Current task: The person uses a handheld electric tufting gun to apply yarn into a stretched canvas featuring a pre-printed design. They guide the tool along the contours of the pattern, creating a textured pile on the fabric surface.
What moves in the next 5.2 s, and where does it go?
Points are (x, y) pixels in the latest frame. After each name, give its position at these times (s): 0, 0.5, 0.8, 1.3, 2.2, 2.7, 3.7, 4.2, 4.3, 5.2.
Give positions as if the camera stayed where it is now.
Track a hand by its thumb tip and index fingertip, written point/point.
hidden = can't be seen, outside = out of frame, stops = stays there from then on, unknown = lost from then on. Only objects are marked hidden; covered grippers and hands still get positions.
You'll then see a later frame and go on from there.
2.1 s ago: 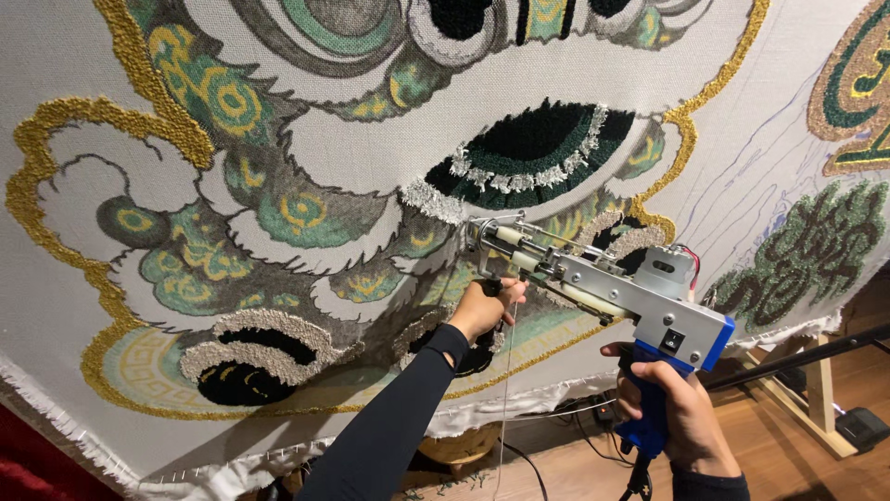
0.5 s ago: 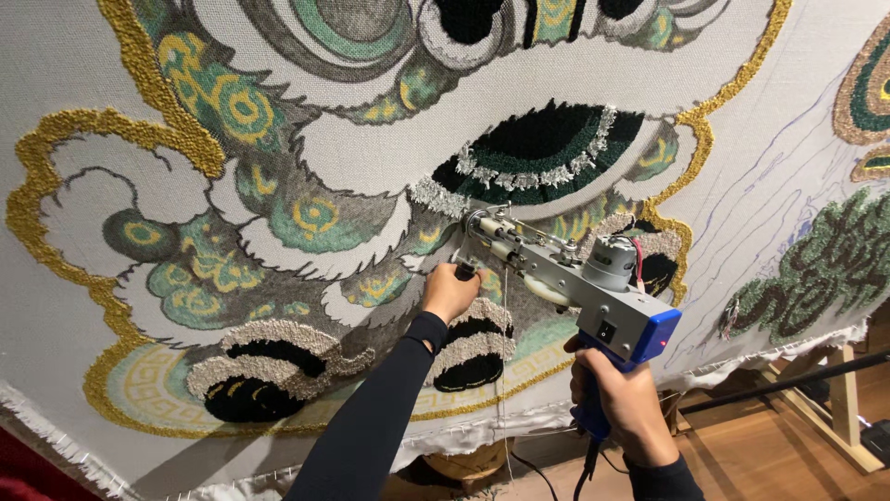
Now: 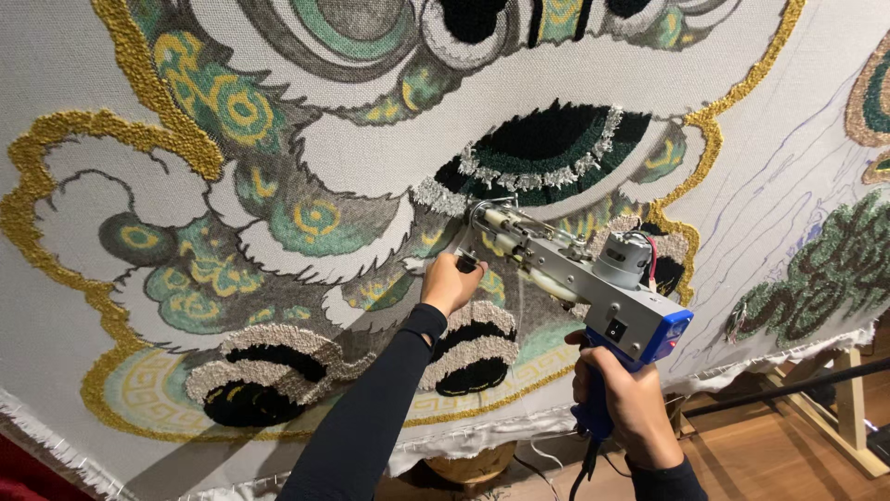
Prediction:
silver and blue electric tufting gun: (598, 288) (599, 285) (601, 288) (620, 294) (648, 317) (637, 312) (591, 289) (594, 288) (597, 287) (605, 288)
left hand: (486, 265)/(468, 280) (487, 262)/(470, 272) (488, 261)/(473, 273) (521, 271)/(514, 260) (537, 305)/(542, 307) (528, 306)/(534, 311) (493, 268)/(486, 285) (495, 267)/(485, 285) (496, 266)/(484, 284) (499, 266)/(490, 278)
right hand: (590, 349)/(576, 344) (590, 347)/(578, 347) (591, 348)/(578, 345) (625, 363)/(604, 351) (664, 395)/(629, 372) (652, 388)/(621, 369) (586, 348)/(580, 351) (589, 346)/(582, 351) (590, 346)/(581, 349) (597, 348)/(588, 350)

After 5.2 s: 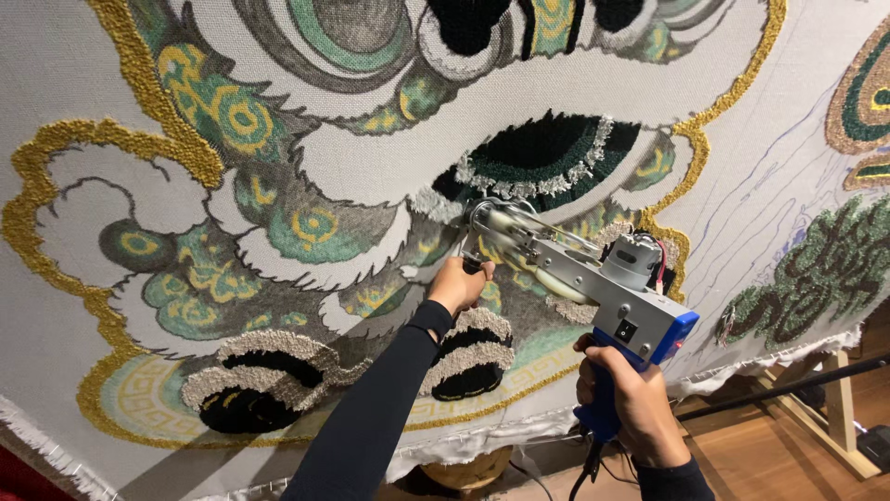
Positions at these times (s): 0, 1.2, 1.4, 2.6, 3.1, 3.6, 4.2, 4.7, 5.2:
silver and blue electric tufting gun: (601, 289) (643, 315) (637, 315) (584, 293) (587, 289) (589, 287) (600, 289) (651, 302) (654, 321)
left hand: (495, 268)/(487, 280) (534, 304)/(540, 302) (529, 307)/(535, 307) (497, 273)/(498, 274) (498, 267)/(499, 265) (497, 262)/(496, 267) (504, 260)/(503, 263) (537, 283)/(544, 293) (542, 302)/(545, 304)
right hand: (594, 349)/(585, 351) (662, 390)/(632, 374) (655, 386)/(628, 373) (582, 354)/(572, 350) (581, 349)/(571, 342) (584, 347)/(574, 344) (595, 351)/(585, 349) (670, 375)/(647, 365) (672, 399)/(637, 376)

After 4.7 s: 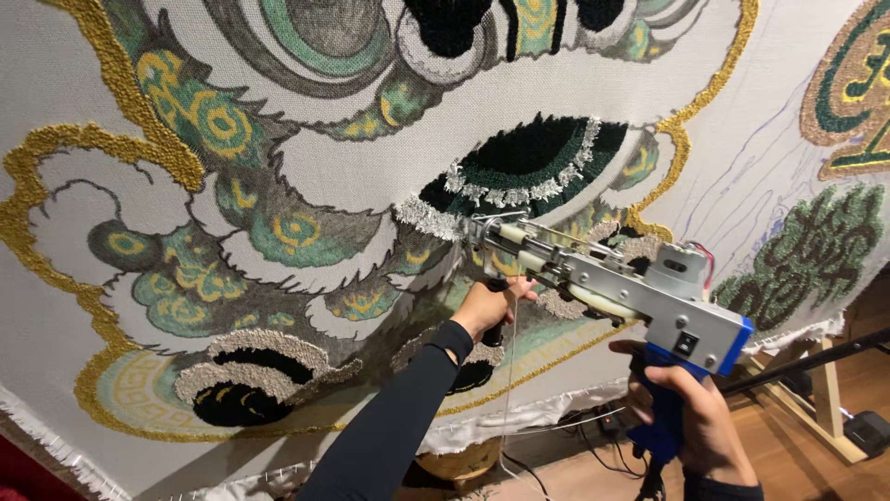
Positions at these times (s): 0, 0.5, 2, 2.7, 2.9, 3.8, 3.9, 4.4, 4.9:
silver and blue electric tufting gun: (637, 296) (640, 315) (607, 305) (570, 294) (573, 291) (580, 282) (582, 284) (590, 285) (645, 306)
left hand: (526, 279)/(533, 290) (531, 299)/(534, 300) (506, 301)/(510, 303) (485, 271)/(483, 281) (484, 267)/(479, 279) (490, 260)/(486, 275) (490, 260)/(486, 273) (502, 266)/(499, 260) (533, 284)/(537, 289)
right hand: (653, 368)/(632, 359) (655, 392)/(623, 370) (615, 371)/(597, 360) (570, 351)/(562, 349) (568, 350)/(559, 343) (576, 345)/(566, 340) (577, 348)/(566, 341) (591, 351)/(577, 343) (654, 380)/(618, 352)

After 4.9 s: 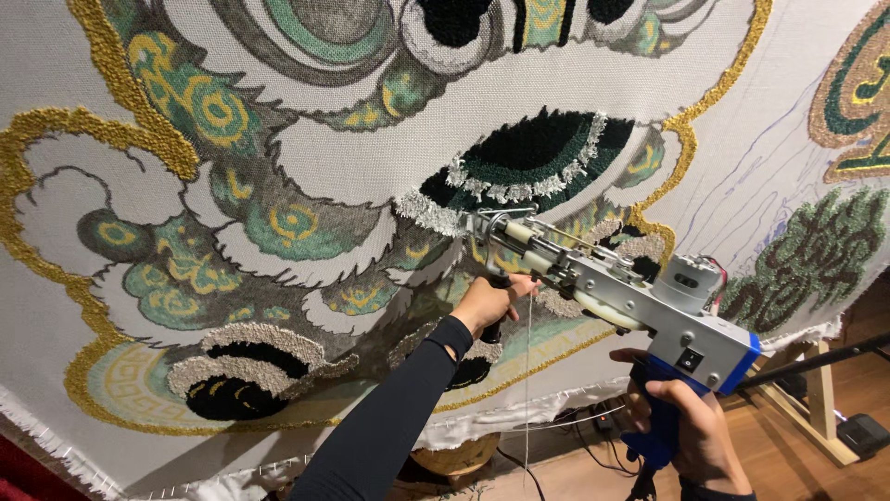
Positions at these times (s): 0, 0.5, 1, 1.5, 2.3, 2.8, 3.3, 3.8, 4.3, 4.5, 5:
silver and blue electric tufting gun: (645, 309) (640, 315) (625, 314) (618, 309) (574, 294) (578, 287) (584, 284) (587, 284) (613, 292) (633, 308) (644, 315)
left hand: (530, 284)/(534, 289) (531, 301)/(534, 308) (521, 308)/(523, 309) (517, 306)/(518, 305) (482, 271)/(483, 277) (482, 266)/(484, 271) (485, 260)/(489, 266) (487, 259)/(490, 266) (512, 281)/(511, 264) (526, 285)/(529, 290) (532, 297)/(534, 300)
right hand: (654, 385)/(617, 355) (655, 396)/(619, 371) (640, 390)/(606, 369) (631, 380)/(602, 362) (572, 355)/(561, 351) (572, 349)/(560, 345) (579, 351)/(566, 344) (584, 352)/(570, 345) (621, 366)/(593, 345) (644, 389)/(612, 359) (656, 398)/(618, 371)

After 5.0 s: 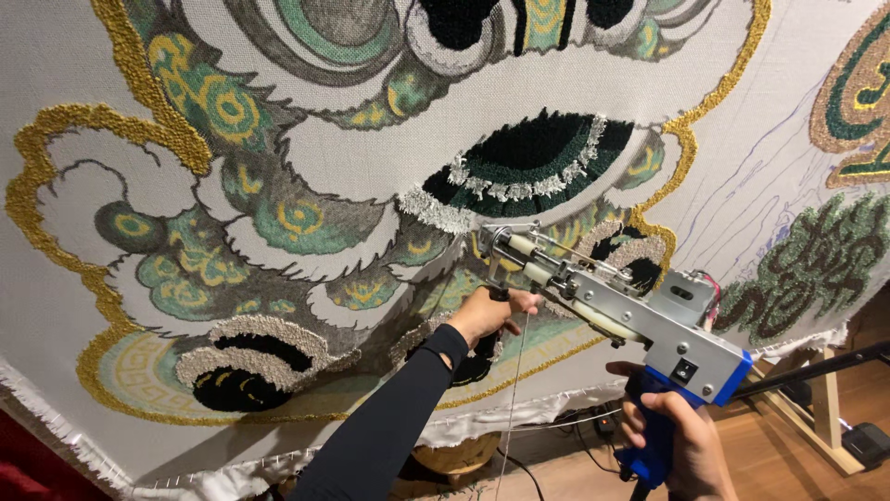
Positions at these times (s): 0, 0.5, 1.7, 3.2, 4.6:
silver and blue electric tufting gun: (641, 317) (624, 315) (568, 292) (588, 285) (637, 300)
left hand: (531, 297)/(534, 301) (518, 306)/(522, 308) (481, 278)/(490, 275) (495, 269)/(500, 262) (522, 306)/(525, 310)
right hand: (649, 399)/(613, 372) (632, 391)/(602, 370) (564, 349)/(554, 348) (585, 347)/(573, 341) (651, 373)/(615, 352)

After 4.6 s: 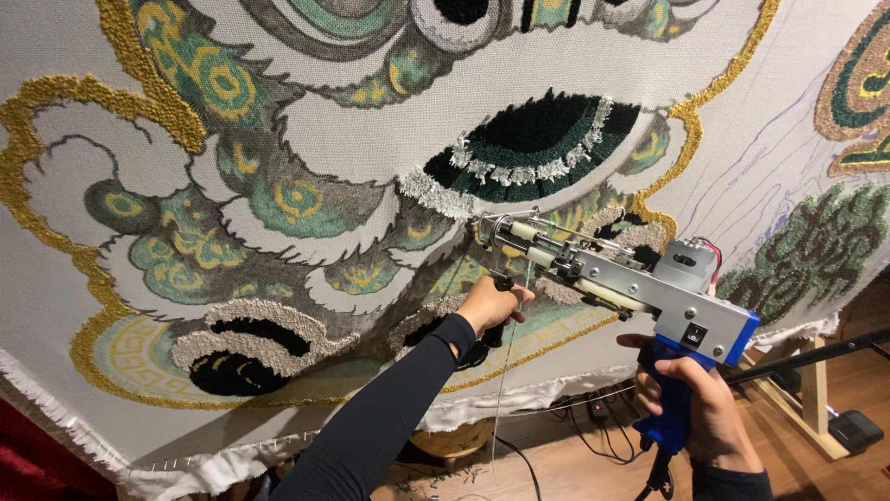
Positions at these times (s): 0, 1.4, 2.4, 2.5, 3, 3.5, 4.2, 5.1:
silver and blue electric tufting gun: (647, 289) (583, 274) (593, 268) (593, 269) (610, 272) (681, 286) (685, 304) (652, 304)
left hand: (527, 295)/(530, 299) (485, 261)/(479, 275) (488, 251)/(479, 262) (487, 250)/(478, 264) (516, 254)/(514, 249) (558, 268)/(559, 265) (561, 275)/(566, 280) (546, 306)/(540, 306)
right hand: (662, 363)/(624, 341) (576, 334)/(564, 332) (587, 333)/(572, 330) (589, 334)/(575, 330) (610, 341)/(590, 327) (692, 365)/(650, 339) (697, 388)/(659, 357) (664, 386)/(627, 363)

